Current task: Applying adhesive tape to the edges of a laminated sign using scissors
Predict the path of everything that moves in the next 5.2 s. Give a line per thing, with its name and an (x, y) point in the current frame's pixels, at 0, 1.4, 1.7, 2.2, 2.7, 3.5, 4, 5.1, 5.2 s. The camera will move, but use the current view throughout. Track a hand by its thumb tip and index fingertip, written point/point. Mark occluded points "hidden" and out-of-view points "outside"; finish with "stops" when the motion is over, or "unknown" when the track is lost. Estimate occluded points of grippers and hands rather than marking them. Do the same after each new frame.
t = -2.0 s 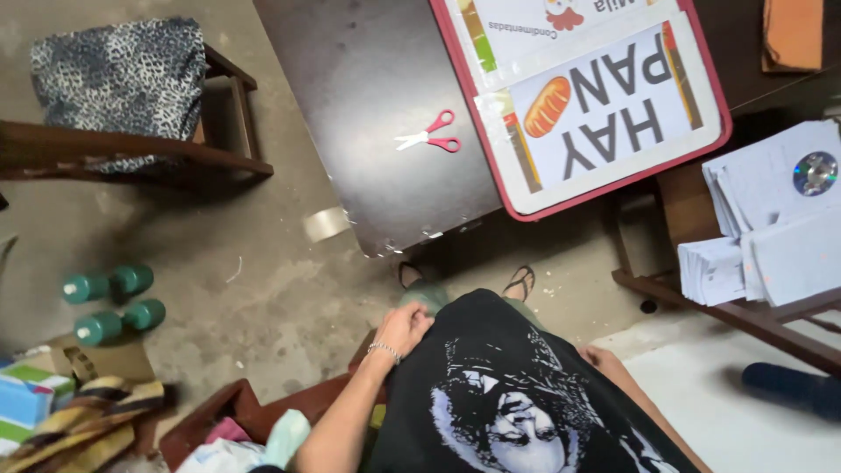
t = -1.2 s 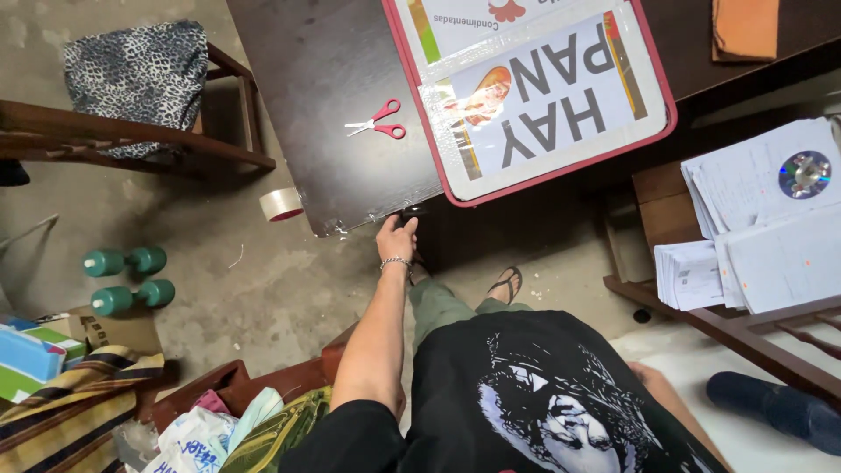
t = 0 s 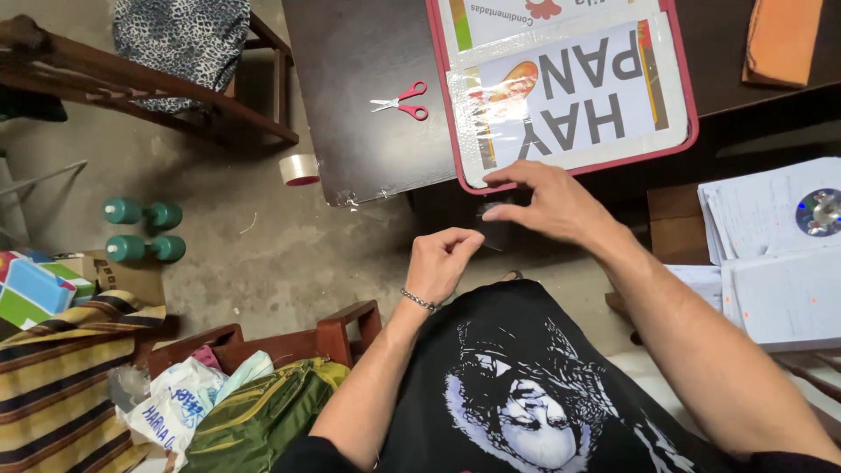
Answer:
strip of clear adhesive tape: (490, 236) (682, 125) (622, 123) (596, 82) (627, 30) outside (579, 101) (559, 56) (560, 54)
left hand: (479, 240)/(483, 236) (520, 212)/(518, 219) (479, 198)/(475, 205) (474, 126)/(457, 130) (502, 122)/(492, 130) (500, 69)/(501, 74) (479, 119)/(476, 117) (469, 88)/(465, 83) (468, 85)/(464, 80)
right hand: (488, 219)/(487, 180) outside (769, 27)/outside (732, 41)/(740, 36) outside outside (688, 73)/(693, 66) (654, 33)/(667, 4) (657, 30)/outside

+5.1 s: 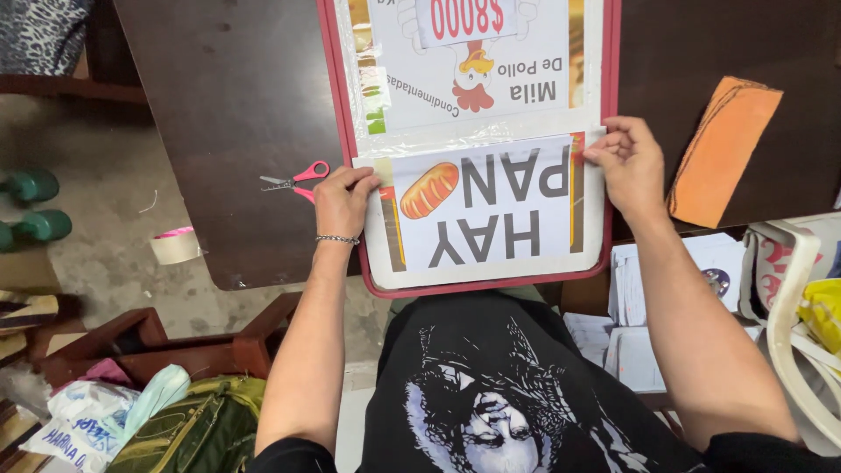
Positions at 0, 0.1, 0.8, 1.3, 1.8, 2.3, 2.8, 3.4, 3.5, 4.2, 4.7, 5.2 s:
left hand: (378, 178)/(373, 170) (376, 177)/(371, 169) (383, 181)/(380, 176) (382, 180)/(380, 175) (383, 180)/(381, 176) (385, 181)/(382, 176) (385, 181)/(372, 170) (384, 184)/(364, 171) (396, 187)/(364, 170) (382, 186)/(346, 169) (423, 202)/(415, 187) (520, 237)/(493, 169)
right hand: (587, 149)/(606, 120) (590, 148)/(612, 114) (582, 155)/(597, 126) (581, 152)/(594, 128) (578, 152)/(592, 129) (575, 153)/(592, 135) (577, 154)/(593, 137) stops

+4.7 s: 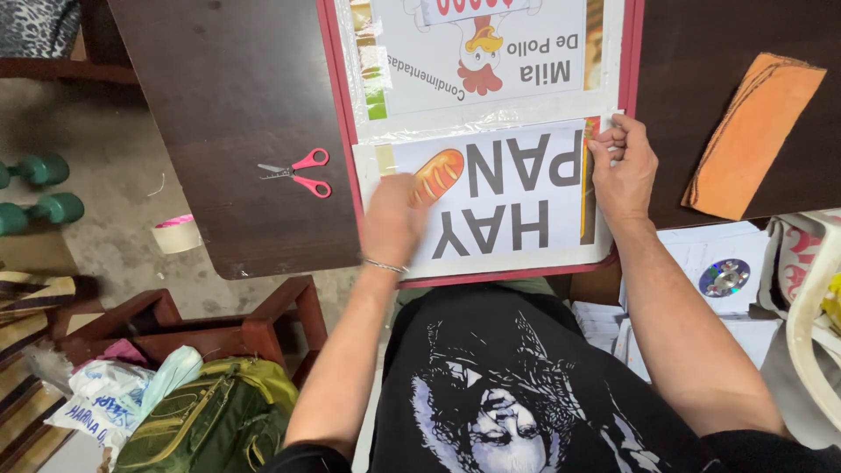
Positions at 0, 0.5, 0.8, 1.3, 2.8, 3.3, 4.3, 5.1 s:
left hand: (427, 192)/(417, 177) (528, 230)/(500, 158) (506, 223)/(472, 147) (451, 197)/(389, 141) (573, 211)/(538, 137) (602, 199)/(557, 125) (626, 226)/(602, 166) (627, 210)/(611, 160)
right hand: (592, 141)/(613, 119) (593, 141)/(616, 119) (593, 141)/(616, 119) (595, 142)/(616, 119) (594, 139)/(619, 113) (597, 142)/(619, 112) (639, 186)/(649, 167) (616, 199)/(624, 176)

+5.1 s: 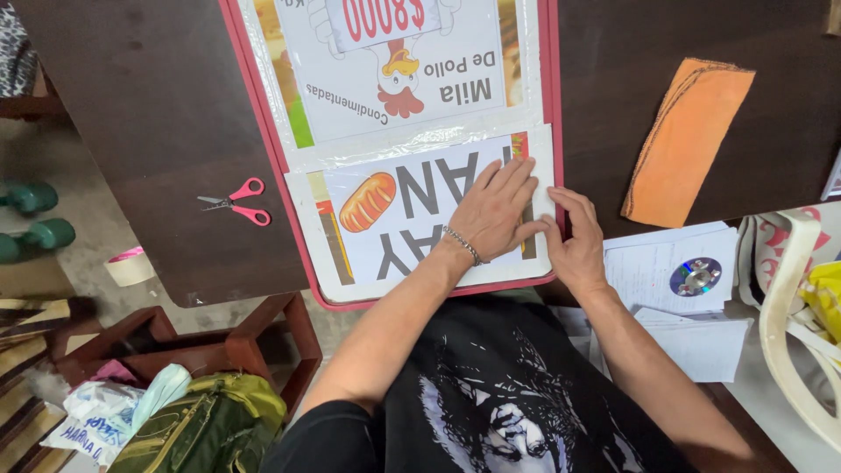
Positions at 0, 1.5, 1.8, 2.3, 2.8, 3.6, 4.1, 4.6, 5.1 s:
left hand: (553, 229)/(536, 177) (312, 212)/(286, 202) (310, 189)/(293, 158) (313, 181)/(306, 148) (313, 186)/(303, 146) (313, 198)/(293, 145) (336, 199)/(331, 182) (327, 183)/(329, 182) (326, 179)/(326, 179)
right hand: (547, 216)/(550, 193) (357, 202)/(362, 152) (368, 211)/(368, 172) (360, 187)/(354, 154) (365, 173)/(361, 163) (354, 172)/(353, 175) (339, 179)/(346, 181) (358, 158)/(358, 158) (392, 203)/(381, 188)

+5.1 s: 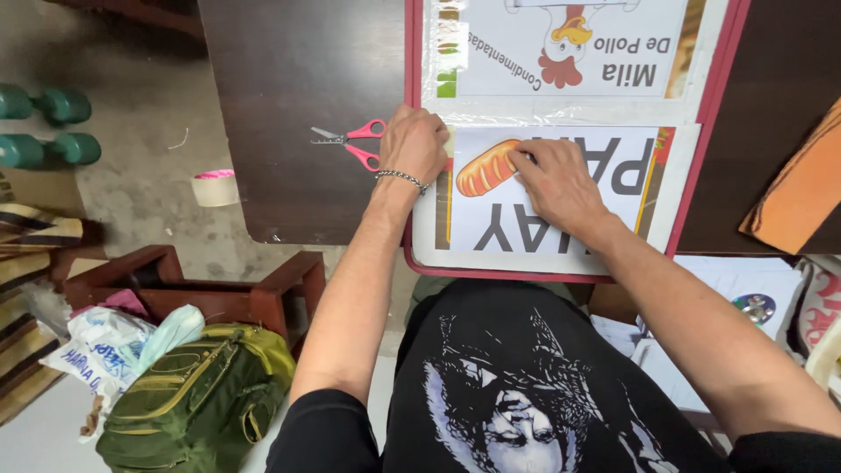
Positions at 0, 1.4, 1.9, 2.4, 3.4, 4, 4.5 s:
left hand: (443, 136)/(441, 137) (432, 122)/(427, 130) stops
right hand: (519, 172)/(511, 154) (511, 163)/(483, 137) (507, 166)/(461, 132) (521, 147)/(488, 150) (483, 131)/(444, 135) (498, 148)/(458, 154) (496, 204)/(490, 166)

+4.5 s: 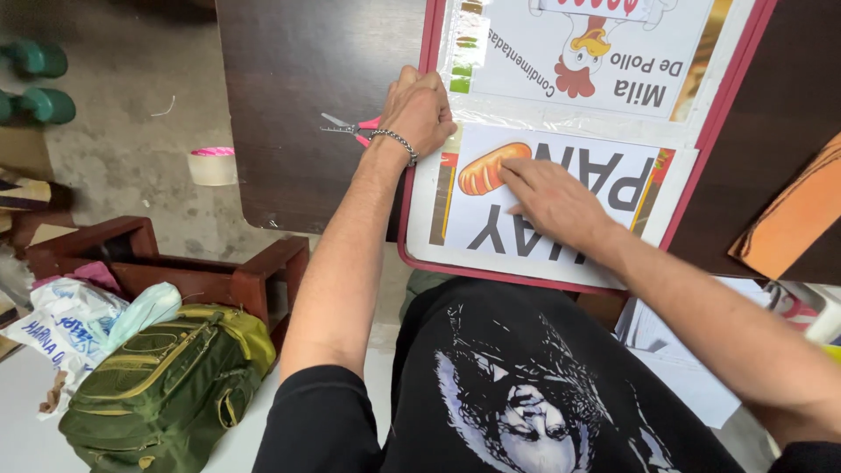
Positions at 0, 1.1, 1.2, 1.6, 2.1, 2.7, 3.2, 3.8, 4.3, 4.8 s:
left hand: (448, 124)/(440, 127) (445, 118)/(439, 125) (445, 119)/(440, 123) (448, 116)/(442, 122) (441, 109)/(444, 108) (491, 188)/(467, 138) (503, 201)/(485, 162) (492, 158)/(497, 136) (485, 162)/(496, 135) (482, 155)/(471, 123)
right hand: (505, 208)/(502, 170) (479, 179)/(481, 139) (469, 177)/(474, 134) (461, 169)/(460, 121) (468, 159)/(489, 106) (526, 207)/(542, 165) (515, 221)/(525, 174) (508, 209)/(505, 164) stops

